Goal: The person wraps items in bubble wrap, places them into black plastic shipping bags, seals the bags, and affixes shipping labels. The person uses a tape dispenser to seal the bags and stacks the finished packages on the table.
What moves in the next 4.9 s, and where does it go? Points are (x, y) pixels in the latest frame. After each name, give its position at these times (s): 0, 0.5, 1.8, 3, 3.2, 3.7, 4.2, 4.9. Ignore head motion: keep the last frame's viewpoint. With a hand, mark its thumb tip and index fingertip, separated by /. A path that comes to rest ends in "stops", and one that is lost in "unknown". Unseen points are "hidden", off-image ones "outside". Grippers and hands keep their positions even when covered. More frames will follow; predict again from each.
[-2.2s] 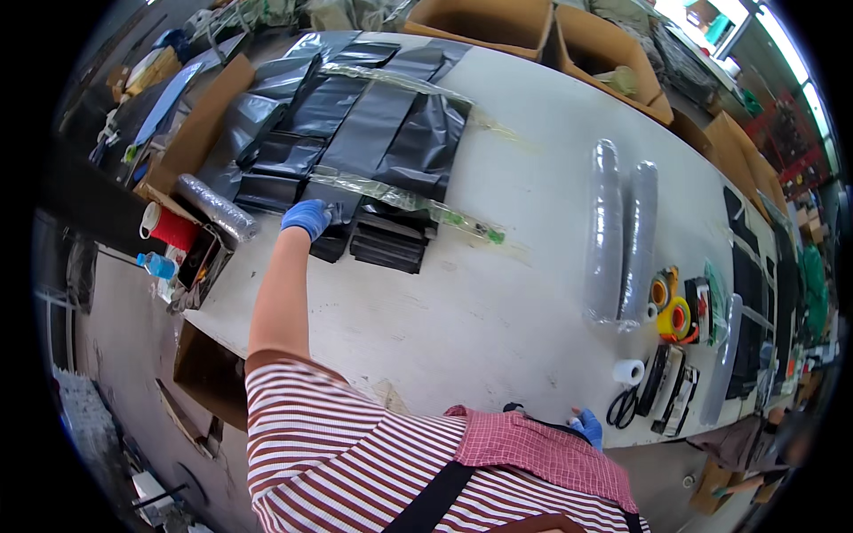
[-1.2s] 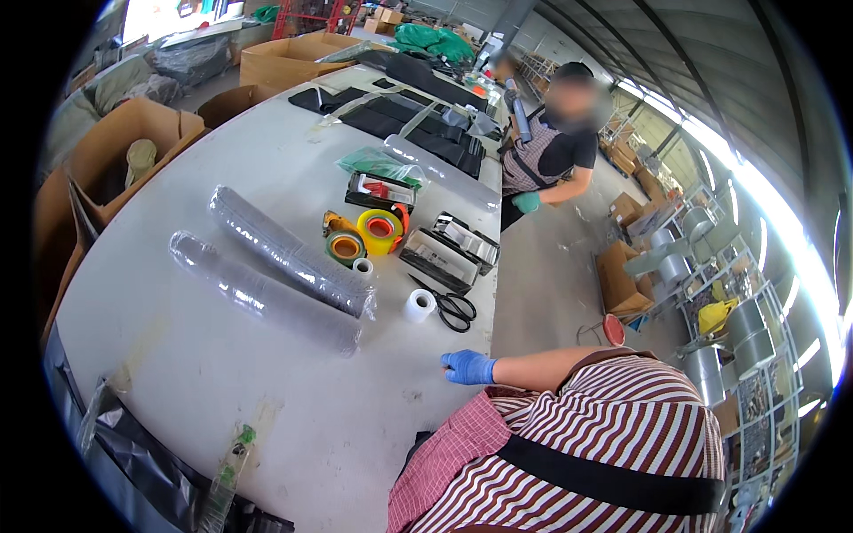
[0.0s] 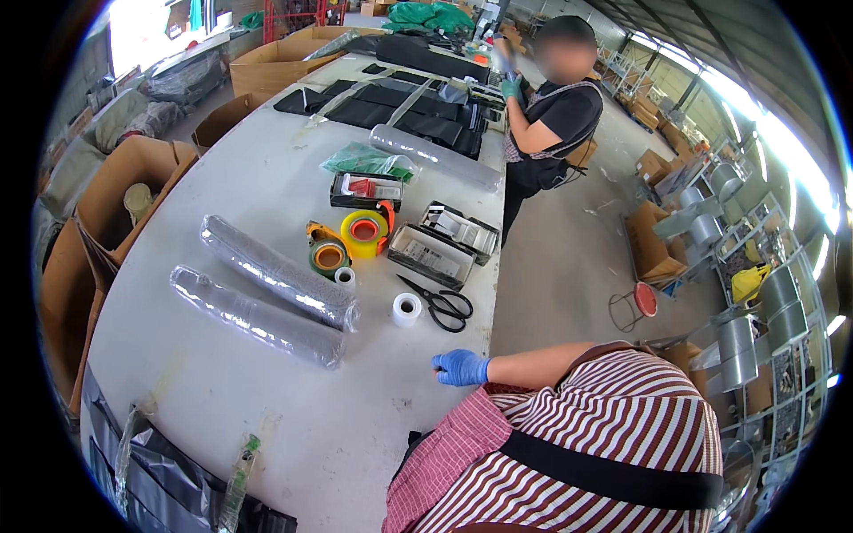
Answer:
black plastic shipping bag: hidden hidden (86, 377) (253, 406) (286, 450) (267, 426) (250, 386) (267, 388)
left hand: (305, 467)/(295, 455) (305, 457)/(296, 445) (297, 446)/(287, 435) (301, 488)/(276, 494) (334, 480)/(322, 481) (380, 450)/(358, 451) (343, 461)/(332, 463) (392, 442)/(355, 438)
right hand: (439, 375)/(438, 371) (437, 377)/(436, 370) (413, 394)/(406, 395) (398, 415)/(380, 412) (394, 417)/(380, 413) (378, 421)/(372, 421) stops

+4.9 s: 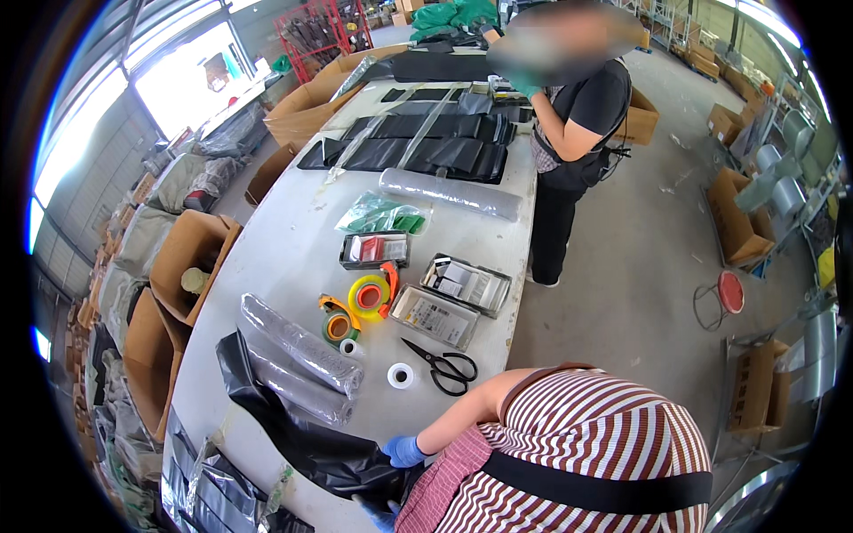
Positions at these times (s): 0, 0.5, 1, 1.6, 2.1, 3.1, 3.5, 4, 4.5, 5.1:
black plastic shipping bag: (296, 437) (301, 451) (305, 465) (307, 461) (325, 463) (291, 462) (289, 464) (294, 458) (283, 455) (281, 458)
plastic-wrapped gray roll: (293, 386) (293, 386) (293, 386) (293, 386) (293, 386) (274, 389) (323, 428) (360, 458) (391, 479) (373, 481)
left hand: (393, 486)/(358, 480) (398, 492)/(370, 484) (398, 500)/(374, 492) (412, 510)/(385, 500) (403, 489)/(376, 483) (363, 492)/(358, 485) (350, 487)/(344, 480) (354, 478)/(347, 471) (332, 472)/(327, 468) (350, 475)/(348, 472)
right hand: (395, 464)/(392, 461) (403, 471)/(402, 468) (399, 382)/(393, 382) (501, 219)/(505, 201) (409, 416)/(398, 412) (324, 413)/(318, 384) (402, 449)/(385, 418) (412, 469)/(389, 433) (457, 474)/(422, 449) (426, 485)/(398, 453)

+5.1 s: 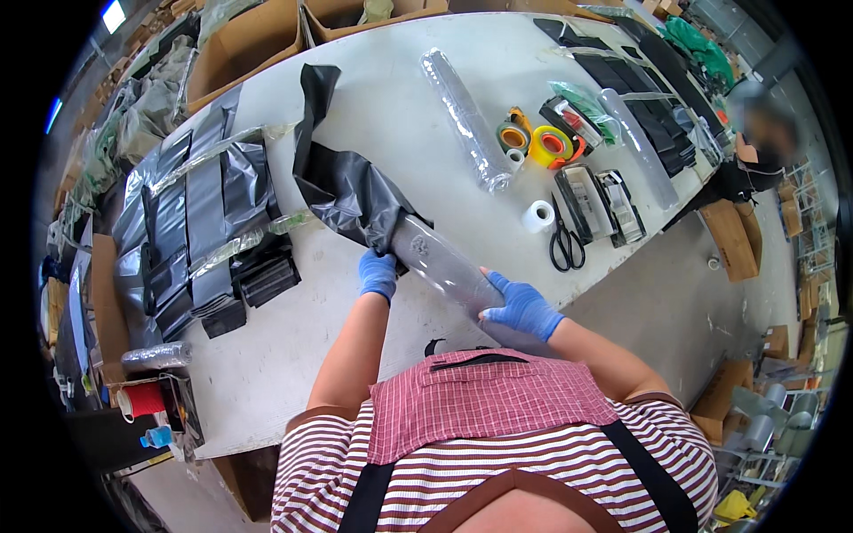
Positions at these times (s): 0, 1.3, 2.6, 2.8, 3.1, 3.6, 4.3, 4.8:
black plastic shipping bag: (344, 184) (403, 220) (397, 195) (392, 198) (395, 195) (418, 196) (425, 192) (433, 193)
small white packet: hidden hidden (618, 212) (613, 214) (614, 216) (582, 235) hidden hidden
left hand: (393, 253)/(392, 249) (419, 355)/(424, 353) (412, 298)/(410, 293) (410, 299)/(406, 295) (411, 296)/(408, 292) (443, 302)/(437, 298) (453, 300)/(448, 296) (446, 285)/(452, 294)
right hand: (485, 315)/(485, 267) (489, 336)/(479, 331) (616, 219)/(613, 211) (615, 227)/(611, 219) (617, 226)/(613, 222) (591, 234)/(586, 234) (451, 260)/(444, 246) (464, 311)/(457, 299)

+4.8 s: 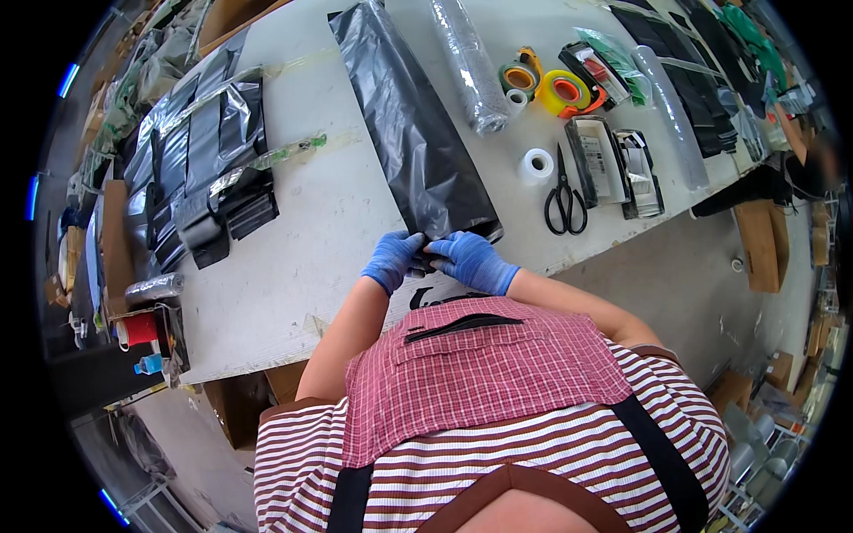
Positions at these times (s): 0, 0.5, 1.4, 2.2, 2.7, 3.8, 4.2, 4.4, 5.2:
black plastic shipping bag: (413, 131) (412, 134) (407, 138) (400, 130) (407, 160) (421, 141) stops
white shipping label: hidden hidden hidden hidden hidden (511, 164) (483, 183) (473, 178) (475, 178)
left hand: (421, 231)/(427, 242) (416, 236)/(421, 247) (403, 233)/(422, 204) (433, 195)/(418, 160) (432, 214)/(384, 185) (516, 198)/(514, 180) (498, 222)/(487, 192) (495, 218)/(480, 185) (486, 206)/(459, 169)
right hand: (435, 262)/(430, 248) (499, 280)/(500, 274) (481, 207)/(478, 201) (441, 171)/(443, 158) (457, 198)/(453, 188) (539, 203)/(543, 189) (531, 213)/(521, 214) (538, 216)/(522, 220) (538, 223)/(527, 225)

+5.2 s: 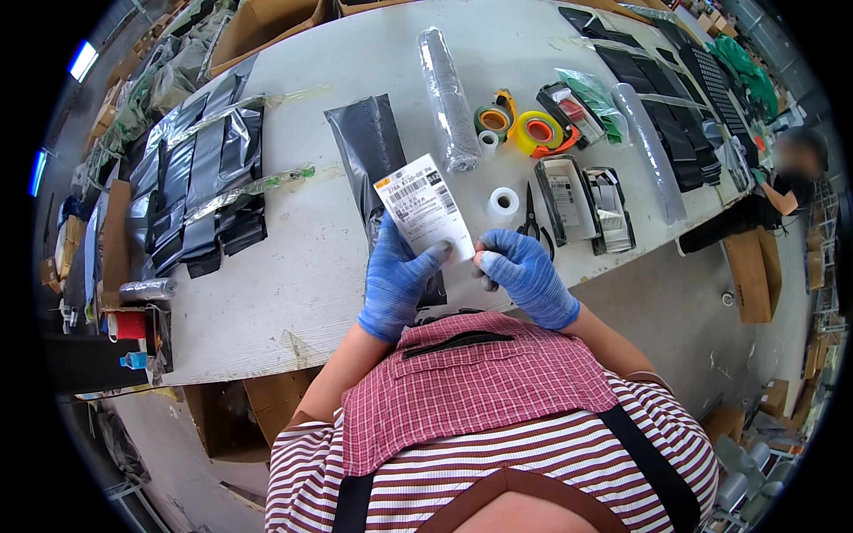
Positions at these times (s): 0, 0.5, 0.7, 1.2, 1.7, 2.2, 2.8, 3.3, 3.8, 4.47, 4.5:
black plastic shipping bag: (373, 167) (373, 167) (373, 167) (387, 185) (390, 190) (369, 183) (344, 182) (343, 204) (349, 202) (320, 205) (320, 205)
orange tape dispenser with green tape: (494, 116) (494, 116) (494, 116) (494, 116) (494, 116) (498, 120) (471, 200) (435, 231) (425, 240) (442, 253) (443, 254)
white shipping label: (424, 212) (451, 262) (420, 220) (376, 158) (375, 148) (358, 164) (358, 164) (358, 164) (362, 160) hidden hidden
white label backing paper: hidden hidden (498, 247) (625, 356) hidden hidden hidden hidden hidden hidden hidden
left hand: (436, 237)/(415, 204) (439, 247)/(443, 245) (382, 202)/(387, 203) (390, 198)/(387, 191) (402, 171)/(389, 146) (405, 268)/(405, 247) (419, 202)/(440, 213) (328, 232)/(334, 241) (370, 256)/(341, 220) (332, 266)/(303, 239) (336, 266)/(307, 235)
right hand: (482, 254)/(475, 256) (477, 260)/(474, 258) (538, 260)/(542, 261) (588, 389)/(596, 386) (546, 191)/(548, 196) (506, 119)/(521, 109) (482, 215)/(483, 165) (453, 256)/(449, 212) (438, 254)/(435, 217) (461, 271)/(451, 230) (462, 272)/(452, 231)

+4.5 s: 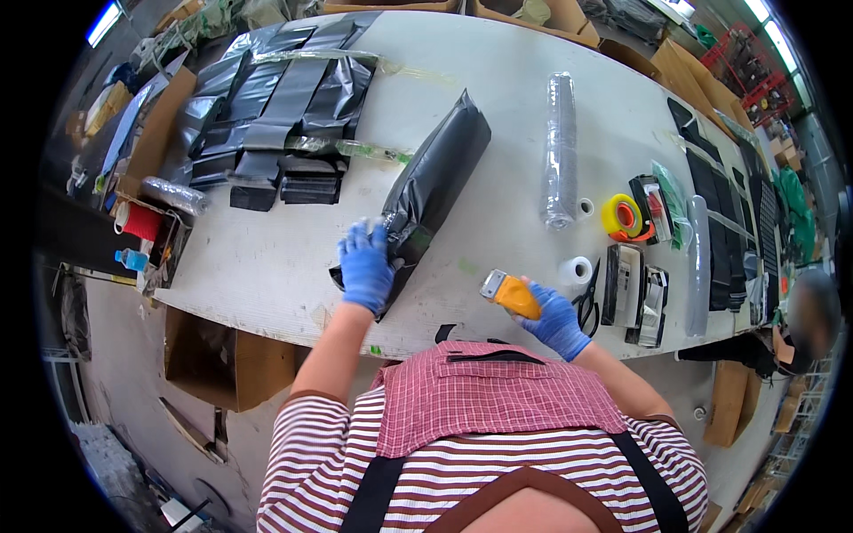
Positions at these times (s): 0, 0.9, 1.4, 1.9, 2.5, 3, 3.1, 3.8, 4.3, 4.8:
black plastic shipping bag: (420, 203) (417, 191) (416, 174) (452, 199) (591, 93) outside outside hidden hidden hidden
plastic-wrapped gray roll: (560, 151) (560, 151) (560, 151) (560, 151) (560, 151) (560, 151) (560, 151) (536, 136) (451, 191) (456, 191)
orange tape dispenser with green tape: (513, 296) (446, 257) (506, 251) (524, 257) stops
white shipping label: hidden (453, 185) (443, 169) (438, 166) (570, 61) hidden hidden hidden hidden hidden
left hand: (400, 264)/(385, 223) (394, 253)/(377, 209) (407, 226)/(373, 191) (443, 240)/(442, 227) (556, 146)/(551, 128) outside (516, 37)/(506, 10) (274, 204)/(272, 193) (241, 131)/(239, 123) (230, 126)/(230, 122)
right hand: (519, 317)/(527, 277) (447, 261)/(446, 242) (510, 236)/(512, 230) (456, 311)/(449, 283) (547, 235)/(544, 207) (613, 23)/(622, 27) (596, 50)/(606, 44) (534, 134)/(533, 139) (444, 251)/(484, 214) (446, 256)/(484, 219)

